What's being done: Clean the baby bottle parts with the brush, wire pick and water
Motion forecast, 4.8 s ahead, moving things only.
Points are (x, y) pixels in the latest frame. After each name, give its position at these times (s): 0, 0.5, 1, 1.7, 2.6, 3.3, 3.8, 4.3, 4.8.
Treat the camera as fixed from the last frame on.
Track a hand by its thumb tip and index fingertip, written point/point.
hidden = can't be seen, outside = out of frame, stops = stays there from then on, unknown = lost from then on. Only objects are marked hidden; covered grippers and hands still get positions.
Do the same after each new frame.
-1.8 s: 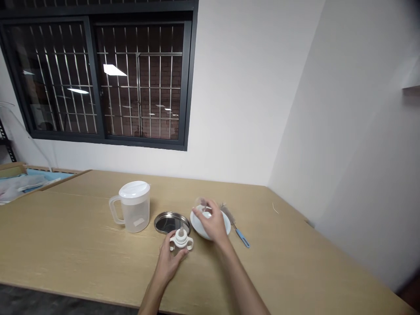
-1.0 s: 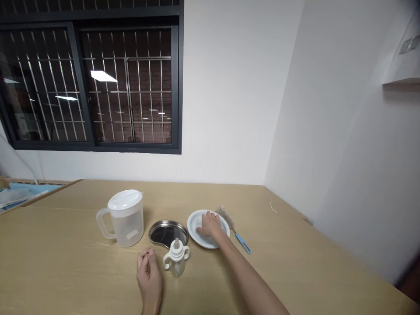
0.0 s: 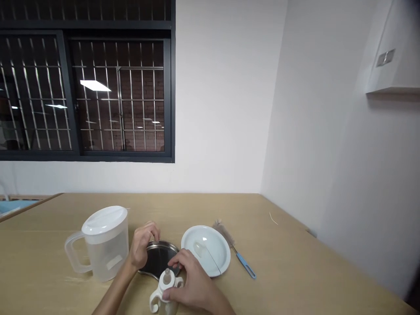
baby bottle with white handles: (169, 300) (173, 282) (173, 282) (172, 285) (172, 288) (172, 287) (173, 286) (174, 283) (174, 283)
white screw collar: (167, 281) (173, 267) (173, 268) (172, 270) (172, 270) (172, 269) (177, 258) (178, 253) (178, 253)
clear silicone nipple: (167, 274) (173, 261) (173, 262) (172, 263) (172, 264) (173, 262) (180, 248) (182, 245) (182, 245)
left hand: (149, 231)/(157, 244) (162, 283)/(166, 251) (173, 287)/(178, 263) (173, 288)/(173, 279) (172, 291)/(176, 275) (173, 288)/(177, 276) (173, 288)/(179, 267) (175, 269)/(174, 263) (176, 273)/(176, 269)
right hand: (166, 301)/(169, 268) (170, 279)/(174, 260) (168, 278)/(177, 262) (168, 280)/(174, 265) (170, 282)/(176, 242) (168, 285)/(174, 244) (175, 263)/(180, 239) (178, 255)/(183, 237) (178, 254)/(184, 238)

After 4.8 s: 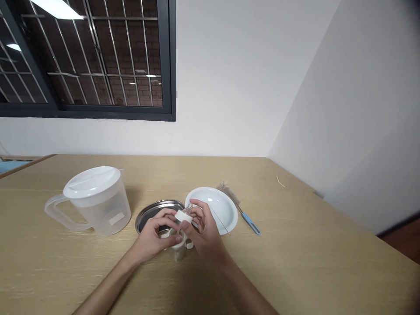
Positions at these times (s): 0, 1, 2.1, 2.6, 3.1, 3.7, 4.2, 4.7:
white screw collar: (184, 218) (203, 202) (247, 187) (238, 188) (208, 194) (208, 184) (207, 185) (203, 188)
clear silicone nipple: (188, 210) (208, 197) hidden hidden (216, 196) (215, 187) (213, 188) (206, 188)
translucent round bottle insert: (179, 226) (180, 223) (319, 240) (319, 240) hidden hidden hidden hidden
left hand: (182, 237)/(181, 232) (181, 237)/(177, 239) (206, 223)/(208, 214) (184, 173)/(177, 190) (201, 207)/(202, 182) (212, 192)/(214, 179) (209, 192)/(211, 178) (205, 195)/(205, 184)
right hand: (184, 221)/(190, 202) (206, 202)/(209, 191) (250, 188)/(254, 184) (243, 190)/(241, 184) (209, 199)/(210, 183) (218, 187)/(219, 180) (215, 190)/(213, 186) (211, 192)/(213, 183)

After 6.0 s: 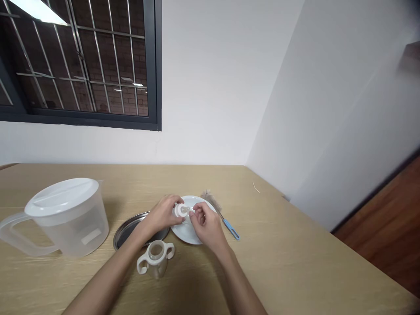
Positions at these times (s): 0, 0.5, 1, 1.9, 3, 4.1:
white screw collar: (181, 210) (181, 214) (180, 214) (182, 218) (181, 213) (196, 223)
clear silicone nipple: (186, 210) (185, 213) (183, 213) hidden (186, 226) (186, 226)
left hand: (182, 217)/(184, 206) (184, 221)/(185, 211) (182, 220)/(185, 212) (181, 223)/(188, 217) (183, 220)/(185, 207) (177, 209)/(180, 196)
right hand: (192, 211)/(194, 212) (191, 212)/(187, 213) (188, 214)/(187, 211) (189, 218)/(183, 220) (195, 211)/(196, 213) (193, 224)/(195, 220)

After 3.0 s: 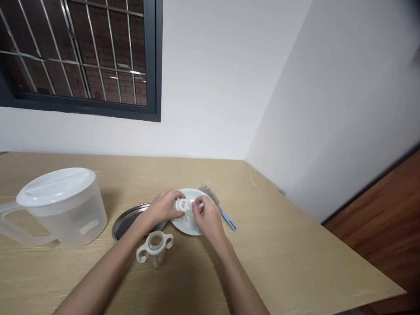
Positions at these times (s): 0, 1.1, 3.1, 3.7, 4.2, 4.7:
white screw collar: (181, 205) (196, 215) hidden hidden hidden hidden
plastic pitcher with white lid: (66, 207) (66, 207) (66, 207) (60, 221) (51, 246) (110, 249)
left hand: (183, 212)/(185, 199) (178, 201)/(180, 188) (5, 200)/(7, 211) unknown
right hand: (195, 203)/(196, 205) (192, 215)/(195, 212) (194, 206)/(196, 222) (197, 205)/(198, 220) stops

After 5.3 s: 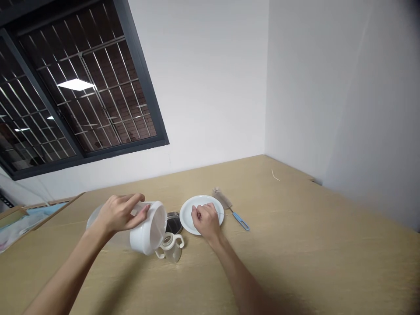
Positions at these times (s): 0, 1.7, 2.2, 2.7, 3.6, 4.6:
plastic pitcher with white lid: (128, 227) (111, 239) (93, 238) (128, 219) (172, 194) (168, 196)
left hand: (145, 206)/(142, 204) (86, 217)/(88, 225) unknown
right hand: (195, 207)/(197, 218) (193, 207)/(192, 209) (193, 209)/(193, 217) (181, 228)/(187, 237) (173, 243)/(181, 249) (175, 235)/(181, 244)

